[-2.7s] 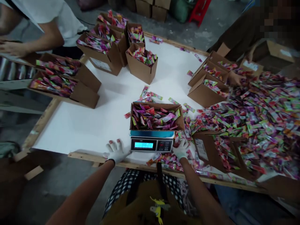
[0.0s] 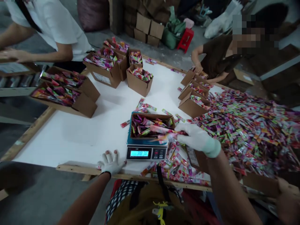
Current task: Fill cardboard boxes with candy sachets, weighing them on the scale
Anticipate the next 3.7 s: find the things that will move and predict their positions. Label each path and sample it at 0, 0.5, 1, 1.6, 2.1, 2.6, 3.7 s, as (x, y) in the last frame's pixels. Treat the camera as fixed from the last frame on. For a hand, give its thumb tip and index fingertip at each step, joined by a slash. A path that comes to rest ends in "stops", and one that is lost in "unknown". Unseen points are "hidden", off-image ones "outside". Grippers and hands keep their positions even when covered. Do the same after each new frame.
open cardboard box of sachets: (152, 126) (152, 126) (152, 126) (150, 124) (111, 120) (72, 117) (73, 115)
open cardboard box of sachets: (215, 161) (215, 161) (215, 161) (215, 161) (208, 159) (168, 130) (154, 126)
left hand: (125, 160)/(114, 152) (121, 159)/(116, 152) (141, 116)/(144, 111) (153, 138)/(158, 133) unknown
right hand: (176, 137)/(175, 137) (175, 158)/(175, 160) (187, 133)/(181, 130) (187, 135)/(187, 131) (204, 166)/(203, 164) (173, 146)/(167, 146) (173, 162)/(176, 159)

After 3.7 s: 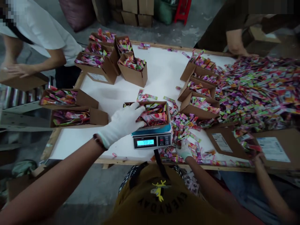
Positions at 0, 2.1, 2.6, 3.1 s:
open cardboard box of sachets: (148, 116) (146, 117) (107, 136) (78, 132)
left hand: (143, 120)/(144, 109) (151, 126)/(147, 119) (107, 149)/(112, 150) (77, 141)/(84, 141)
right hand: (177, 147)/(181, 143) (185, 149)/(186, 147) (205, 116)/(204, 112) (209, 119)/(207, 117)

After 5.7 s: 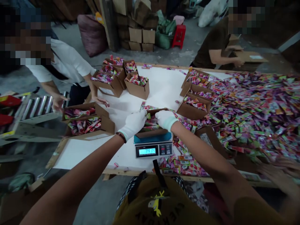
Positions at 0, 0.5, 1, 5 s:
open cardboard box of sachets: (152, 123) (96, 122) stops
small bunch of candy sachets: hidden (171, 110) (190, 139) hidden
left hand: (144, 116)/(144, 115) (169, 111)/(170, 114) unknown
right hand: (158, 119)/(157, 119) (171, 115)/(170, 108) (194, 139)/(193, 134) (182, 128)/(181, 123)

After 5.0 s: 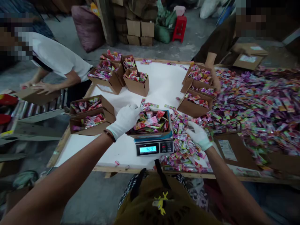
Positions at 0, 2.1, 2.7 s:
left hand: (138, 115)/(140, 112) (153, 108)/(155, 104) (152, 107)/(153, 105)
right hand: (183, 126)/(182, 121) (157, 109)/(155, 108) (193, 123)/(193, 124)

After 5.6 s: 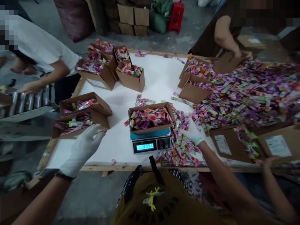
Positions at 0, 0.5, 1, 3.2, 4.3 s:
handful of colorful candy sachets: hidden (178, 134) (173, 108) (156, 117) hidden
left hand: (102, 132)/(102, 132) (115, 127)/(116, 122) (154, 122)/(148, 97) (129, 112)/(127, 116) (143, 113)/(144, 111)
right hand: (179, 129)/(187, 118) (180, 141)/(178, 133) (174, 124)/(170, 112) (191, 139)/(187, 132) (163, 112)/(159, 109)

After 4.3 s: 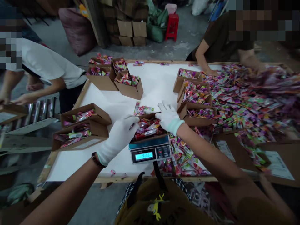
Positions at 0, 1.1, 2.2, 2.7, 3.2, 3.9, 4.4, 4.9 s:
open cardboard box of sachets: (149, 128) (149, 128) hidden (77, 136) stops
open cardboard box of sachets: (198, 115) (198, 115) (198, 114) (152, 124) stops
handful of purple and pink sachets: hidden hidden hidden hidden (184, 130) (204, 115) (146, 123) (152, 124)
left hand: (138, 124)/(140, 122) (135, 124)/(136, 127) unknown
right hand: (160, 121)/(156, 118) (204, 141)/(204, 143) (205, 124)/(202, 121) (154, 136)/(152, 134) (181, 135)/(186, 123) (197, 122)/(194, 117) (151, 130)/(145, 121) (184, 150)/(184, 141)

